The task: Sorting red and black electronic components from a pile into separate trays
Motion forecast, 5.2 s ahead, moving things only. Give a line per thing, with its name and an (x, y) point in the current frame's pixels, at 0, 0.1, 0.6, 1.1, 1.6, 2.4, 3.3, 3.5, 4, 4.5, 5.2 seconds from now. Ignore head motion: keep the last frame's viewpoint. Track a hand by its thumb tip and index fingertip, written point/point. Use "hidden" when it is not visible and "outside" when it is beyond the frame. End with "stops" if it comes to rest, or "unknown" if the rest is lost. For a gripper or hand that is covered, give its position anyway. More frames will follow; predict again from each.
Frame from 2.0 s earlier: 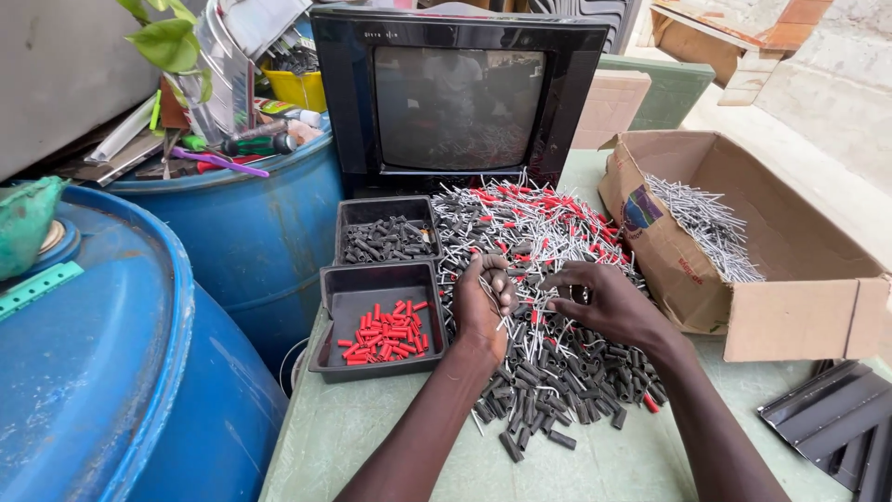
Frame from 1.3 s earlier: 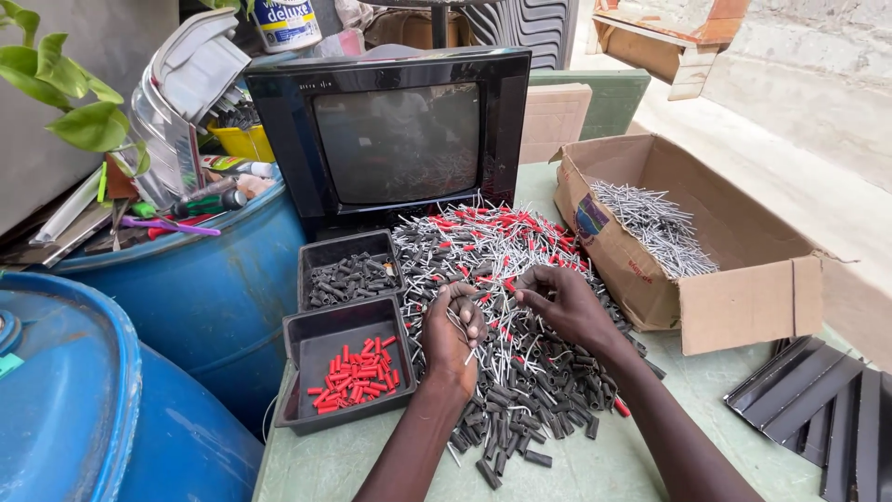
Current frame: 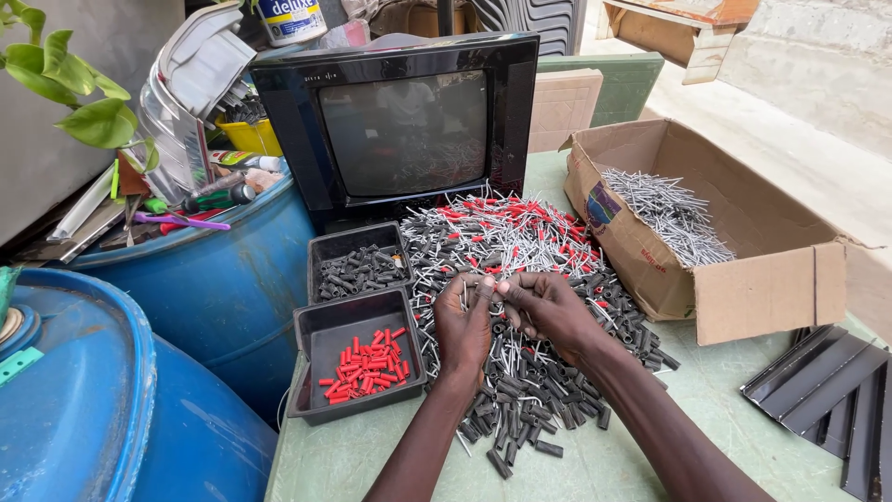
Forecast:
bunch of silver metal pins: (467, 296) (467, 295) (436, 282) (465, 290) (456, 288) hidden hidden (484, 289) (471, 320) (444, 304) (456, 287)
left hand: (490, 279)/(493, 283) (492, 280)/(495, 284) (451, 263)/(460, 273) (488, 272)/(495, 280) (479, 271)/(486, 276) (458, 275)/(476, 279) (491, 326)/(486, 324) (483, 303)/(484, 303) (470, 277)/(479, 296) (413, 268)/(437, 285) (437, 270)/(475, 282)
right hand: (498, 286)/(496, 301) (497, 285)/(494, 301) (504, 285)/(498, 295) (500, 280)/(487, 296) (529, 264)/(523, 268) (520, 274)/(511, 271) (560, 250)/(559, 258) (553, 257)/(548, 261) (546, 272)/(537, 270) (476, 302)/(471, 345) (460, 310)/(455, 331)

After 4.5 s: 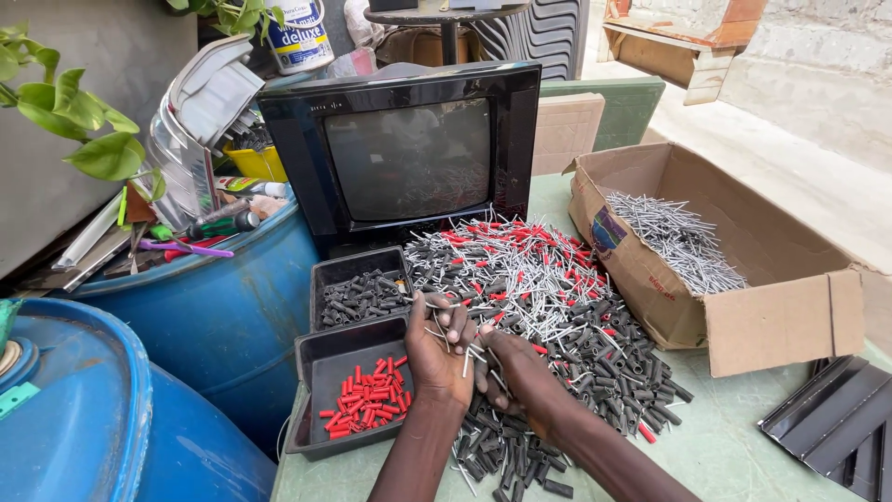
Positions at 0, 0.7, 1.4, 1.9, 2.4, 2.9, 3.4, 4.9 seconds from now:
bunch of silver metal pins: (449, 329) (462, 313) (467, 312) (486, 328) (491, 296) (707, 204) hidden hidden
left hand: (418, 292)/(442, 310) (443, 295)/(480, 308) (449, 295)/(477, 284) (477, 307)/(511, 304) (491, 307)/(506, 309) (519, 330)/(513, 298) (497, 332)/(508, 304) (506, 335)/(508, 326)
right hand: (482, 328)/(477, 373) (466, 336)/(460, 359) (507, 303)/(501, 326) (483, 317)/(503, 354) (495, 313)/(487, 342) (699, 220)/(729, 242) (539, 341)/(525, 320) (551, 301)/(545, 304)

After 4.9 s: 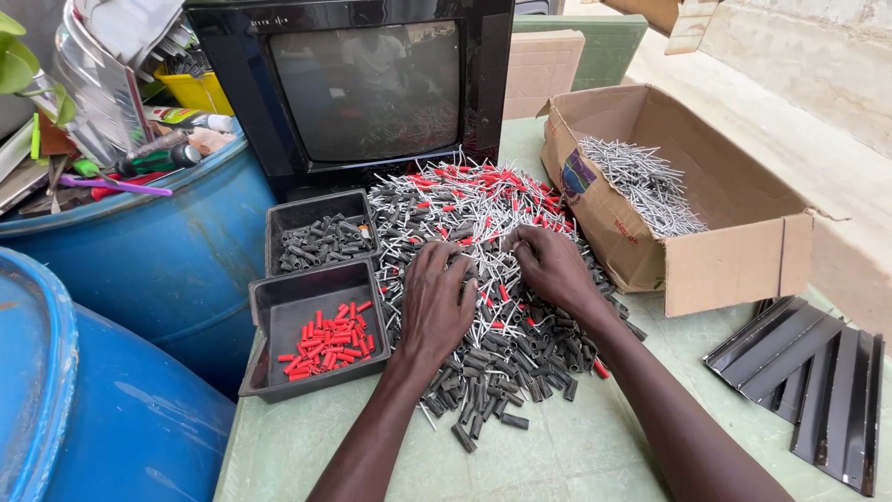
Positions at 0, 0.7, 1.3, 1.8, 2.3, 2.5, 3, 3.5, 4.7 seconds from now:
bunch of silver metal pins: (510, 244) (532, 243) (553, 241) (530, 256) (536, 238) (539, 231) (548, 252) (518, 239) (618, 172)
left hand: (470, 285)/(472, 276) (465, 281)/(470, 271) (470, 272)/(478, 272) (468, 264)/(473, 260) (494, 235)/(499, 230) (490, 259)/(487, 243) (490, 272)/(490, 273) (490, 239)/(490, 244) (468, 241)/(461, 215)
right hand: (516, 251)/(510, 254) (491, 271)/(497, 263) (546, 211)/(533, 227) (514, 234)/(511, 242) (493, 249)/(494, 256) (531, 213)/(516, 232) (530, 219)/(520, 225) (511, 227)/(508, 235) (634, 178)/(610, 167)

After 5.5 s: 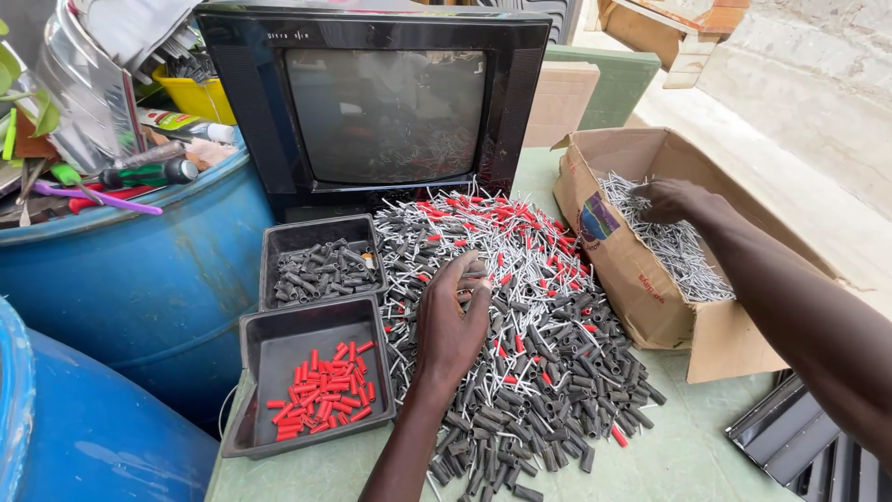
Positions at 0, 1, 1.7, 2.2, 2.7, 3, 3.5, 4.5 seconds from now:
bunch of silver metal pins: hidden hidden hidden (495, 299) (452, 280) (448, 292) (466, 295) (484, 309)
left hand: (484, 286)/(478, 253) (494, 272)/(499, 256) (501, 304)/(516, 284) (514, 293)/(519, 279) (450, 268)/(467, 247) (452, 284)/(464, 273) (496, 290)/(497, 309) (492, 327)/(506, 324)
right hand: (634, 217)/(626, 196) (723, 278)/(707, 290) (545, 293)/(544, 292) (536, 270)/(529, 273) (519, 295)/(514, 293) (523, 332)/(513, 319) (511, 324)/(509, 322) (499, 330)/(504, 335)

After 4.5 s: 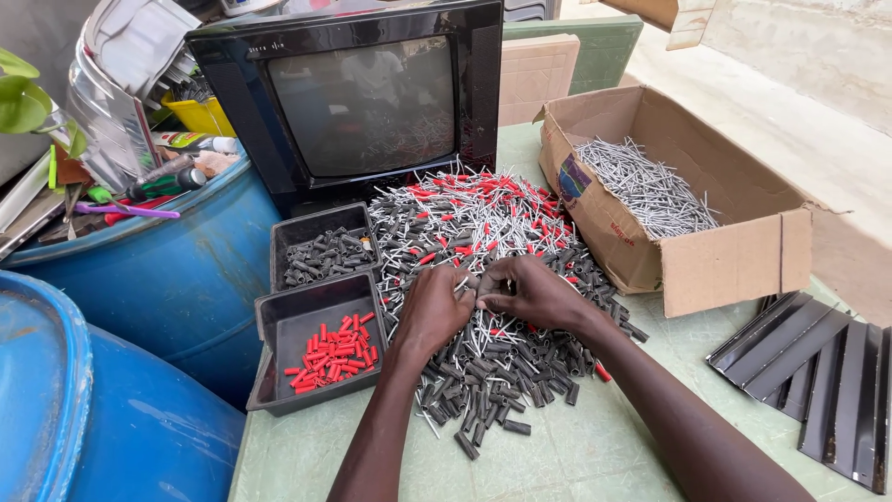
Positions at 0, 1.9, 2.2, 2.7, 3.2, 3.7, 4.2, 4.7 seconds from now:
bunch of silver metal pins: (464, 280) hidden hidden (460, 270) (428, 284) (433, 290) (441, 280) (439, 274)
small bunch of silver metal pins: hidden hidden hidden (517, 252) (525, 289) (521, 284) (511, 290) (514, 267)
right hand: (479, 298)/(485, 302) (490, 288)/(497, 295) (490, 306)/(504, 296) (490, 252)/(487, 255) (507, 305)/(499, 308) (504, 290)/(507, 299) (494, 303)/(512, 307) (498, 281)/(505, 287)

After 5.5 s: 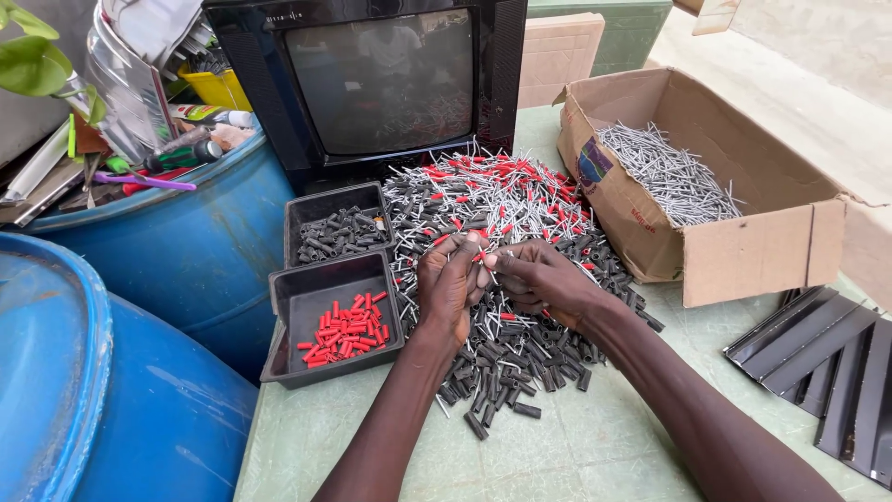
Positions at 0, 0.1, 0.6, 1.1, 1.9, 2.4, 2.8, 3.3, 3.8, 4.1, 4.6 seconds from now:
small bunch of silver metal pins: (505, 255) (514, 249) (517, 245) (522, 251) (511, 261) (523, 248) (516, 255) (520, 253) (518, 254) (524, 249) (541, 228)
red sleeved metal pin: (479, 255) (482, 251) (482, 239) (483, 242) (481, 247) (451, 233) (482, 241) (486, 243) (482, 242) (489, 238) (523, 258)
left hand: (480, 234)/(488, 240) (482, 234)/(491, 239) (477, 232)/(493, 228) (477, 238)/(489, 237) (472, 233)/(484, 239) (445, 223)/(460, 229) (477, 231)/(492, 229) (479, 232)/(493, 233) (478, 233)/(497, 234) (483, 234)/(495, 237) (515, 252)/(522, 262)
right hand: (483, 259)/(501, 276) (485, 256)/(496, 272) (490, 239)/(495, 261) (484, 252)/(486, 257) (486, 260)/(476, 263) (501, 246)/(494, 259) (484, 247)/(475, 248) (478, 255)/(483, 256) (480, 255)/(483, 254) (489, 244)/(492, 254) (510, 227)/(513, 243)

